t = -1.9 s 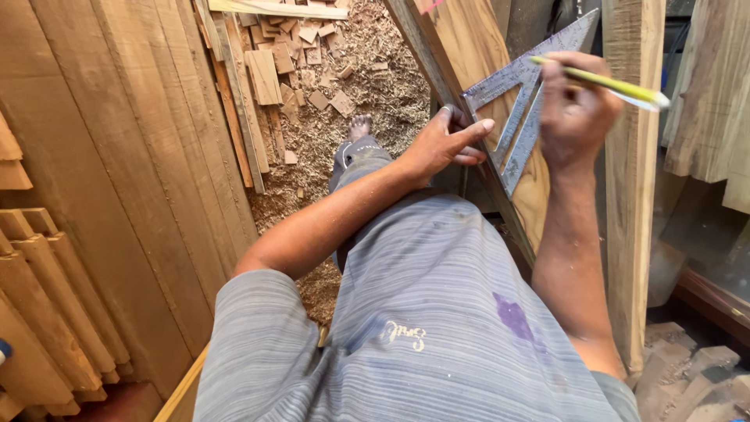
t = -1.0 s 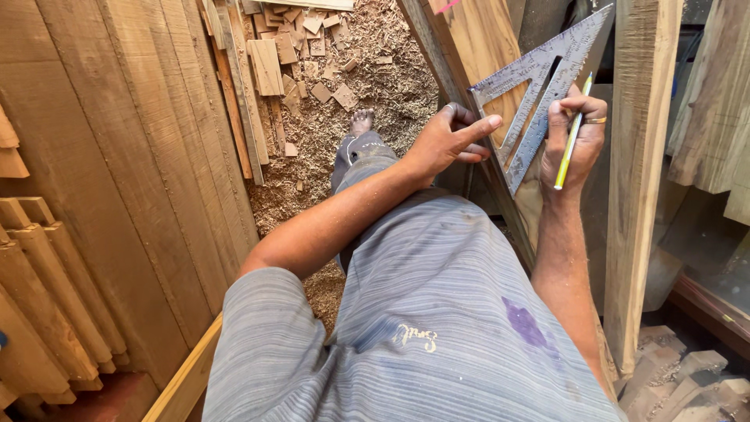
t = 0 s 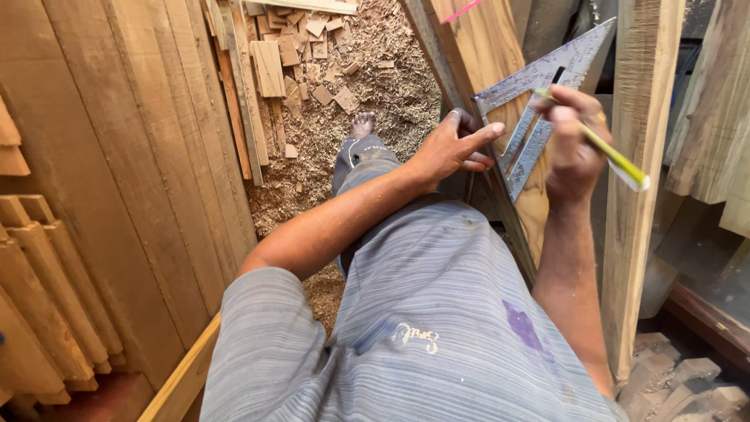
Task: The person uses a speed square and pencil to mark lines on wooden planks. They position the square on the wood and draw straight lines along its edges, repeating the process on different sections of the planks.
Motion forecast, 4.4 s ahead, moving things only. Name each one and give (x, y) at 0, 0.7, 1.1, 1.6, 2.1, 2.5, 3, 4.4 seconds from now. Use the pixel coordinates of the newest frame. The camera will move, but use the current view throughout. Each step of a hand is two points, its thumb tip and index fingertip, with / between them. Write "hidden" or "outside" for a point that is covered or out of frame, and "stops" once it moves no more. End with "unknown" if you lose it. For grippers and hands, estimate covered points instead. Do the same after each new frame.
yellow and white pencil: (593, 138) (554, 86) (551, 86) (599, 66) (573, 77) (615, 132) (580, 155) (588, 123)
long wooden plank with pink end: (538, 211) (538, 211) (538, 211) (538, 211) (538, 211) (538, 211) (549, 230) (544, 231)
right hand: (564, 111)/(555, 92) (508, 84)/(516, 87) (504, 87)/(510, 90) (546, 58)/(549, 63) (518, 74)/(523, 80) (610, 101)/(615, 92) (572, 130)/(573, 130) (557, 102)/(563, 88)

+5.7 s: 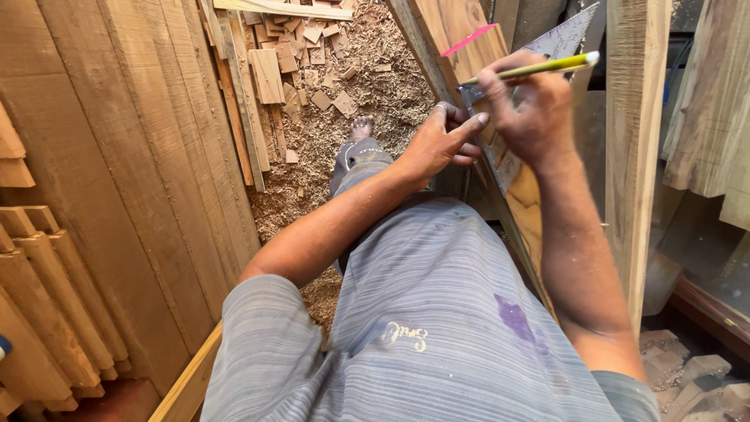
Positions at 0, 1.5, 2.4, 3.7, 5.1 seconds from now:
metal triangular speed square: (521, 84) (524, 82) (513, 79) (514, 86) (453, 64)
yellow and white pencil: (530, 70) (561, 132) (577, 126) (488, 87) (555, 282)
long wooden plank with pink end: (533, 217) (533, 217) (533, 217) (533, 217) (514, 222)
left hand: (482, 116)/(467, 122) (483, 110)/(466, 109) (474, 108)/(458, 115) (469, 112)/(454, 124) (406, 90)/(404, 97)
right hand: (487, 73)/(497, 75) (544, 114)/(552, 112) (556, 96)/(543, 82) (470, 77)/(485, 85) (520, 290)/(562, 262)

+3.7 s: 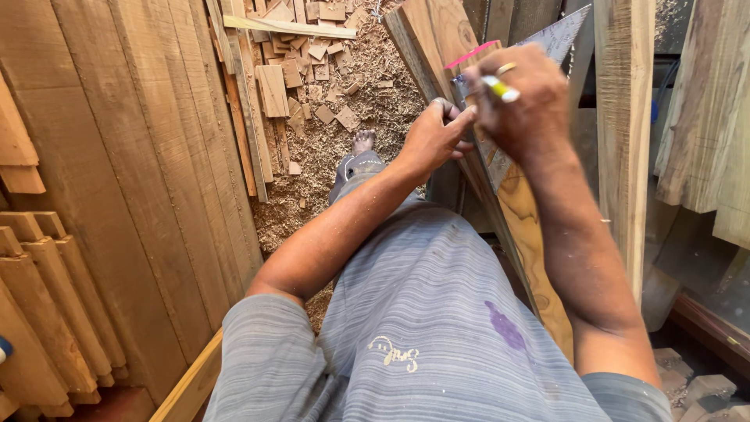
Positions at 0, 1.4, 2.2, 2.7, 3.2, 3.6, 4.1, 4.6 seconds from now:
metal triangular speed square: (521, 82) (455, 62) (483, 103) (487, 96) (522, 116) (508, 108) (496, 95) (501, 91)
yellow and white pencil: (492, 84) (563, 283) (580, 304) (589, 296) (543, 216) (527, 220) (513, 220) (515, 220)
long wooden plank with pink end: (525, 223) (524, 223) (537, 214) (528, 219) (533, 239) (523, 236) (516, 226) (516, 224)
left hand: (474, 109)/(460, 121) (405, 90)/(404, 96) (440, 123)/(432, 130) (448, 119)/(442, 124) (483, 157)/(465, 172) (491, 202)/(524, 196) (499, 194)/(516, 189) (500, 198)/(508, 198)
right hand: (473, 74)/(488, 83) (527, 290)/(570, 263) (540, 286)/(578, 286) (558, 273)/(577, 271) (499, 201)/(535, 178) (490, 209)/(514, 206) (484, 210)/(499, 208) (485, 207)/(500, 201)

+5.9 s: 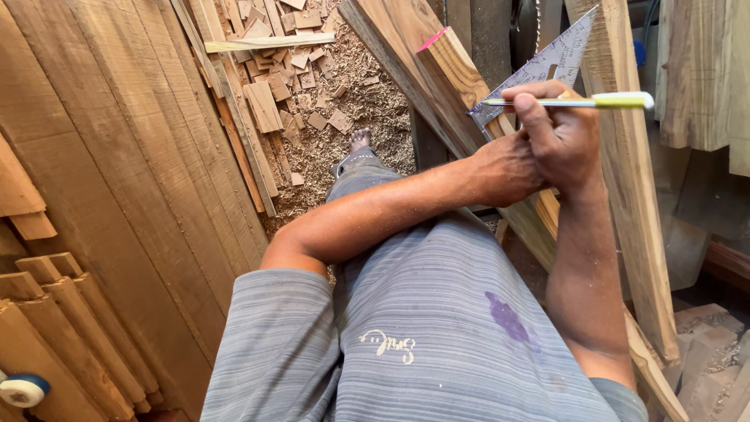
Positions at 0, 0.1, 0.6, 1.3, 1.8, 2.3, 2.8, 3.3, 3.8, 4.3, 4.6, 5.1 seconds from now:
metal triangular speed square: (537, 82) (540, 81) (546, 86) (533, 84) (534, 96) (542, 89) (546, 83) (546, 84) (540, 78) (548, 78) (535, 82) (527, 68)
yellow and white pencil: (567, 102) (558, 93) (551, 94) (547, 89) (609, 202) (565, 227) (566, 227) (567, 228) (566, 224) (639, 201) (567, 90) (547, 70)
left hand: (541, 165)/(572, 163) (540, 172)/(563, 173) (546, 183)/(557, 185) (539, 176)/(563, 178) (524, 185)/(529, 191) (523, 184)/(533, 188) (523, 177)/(538, 184) (526, 176)/(540, 185) (520, 174)/(535, 181) (535, 176)/(548, 181) (526, 173)/(552, 173) (525, 165)/(540, 167)
right hand: (522, 96)/(514, 97) (515, 93)/(514, 94) (510, 94)/(515, 97) (511, 84)/(518, 94) (598, 175)/(590, 168) (531, 216)/(559, 185) (530, 213)/(562, 185) (532, 212)/(563, 185) (530, 210)/(560, 184) (614, 183)/(618, 161) (522, 88)/(516, 89) (502, 68)/(503, 70)

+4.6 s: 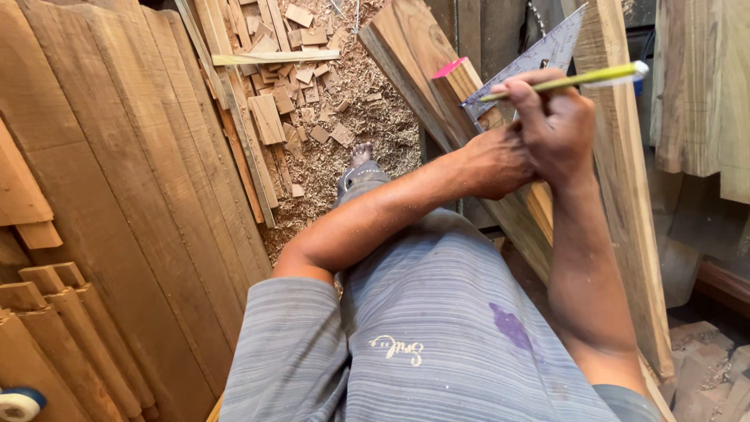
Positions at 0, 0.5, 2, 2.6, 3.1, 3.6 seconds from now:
metal triangular speed square: (531, 77) (521, 64) (695, 250) (531, 365) (524, 341) (512, 326)
yellow and white pencil: (562, 83) (542, 64) (589, 291) (498, 399) (497, 368) (492, 367)
long wooden plank with pink end: (545, 217) (542, 206) (633, 268) (579, 201) (577, 158) (539, 128)
left hand: (526, 169)/(552, 167) (524, 161)/(540, 162) (600, 288)/(639, 283) (559, 226)/(594, 209) (550, 178)/(596, 146) (515, 119)/(566, 87)
right hand: (518, 84)/(512, 85) (497, 65)/(498, 67) (572, 284)/(614, 279) (527, 398)/(517, 387) (524, 369)/(510, 361) (519, 359)/(513, 349)

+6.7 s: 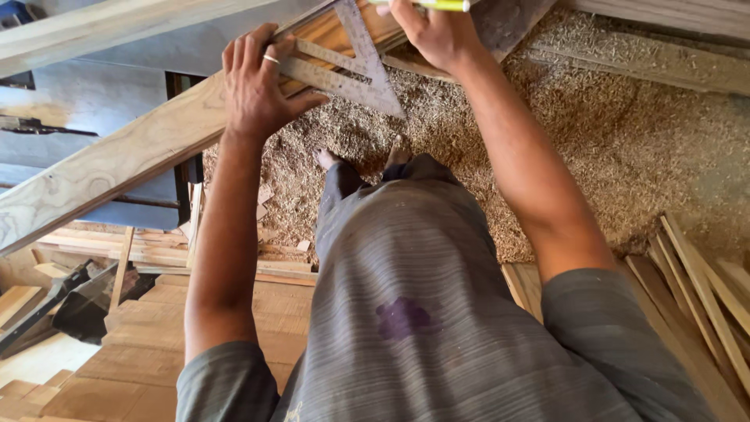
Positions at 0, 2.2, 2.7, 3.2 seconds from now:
metal triangular speed square: (346, 64) (357, 64) (357, 61) (368, 52)
yellow and white pencil: (428, 4) hidden (439, 39) hidden
long wooden plank with pink end: (240, 100) (239, 99) (234, 95) (250, 87)
left hand: (323, 100)/(288, 41) (312, 77)/(298, 36) (322, 77)/(300, 33) (324, 74)/(308, 27)

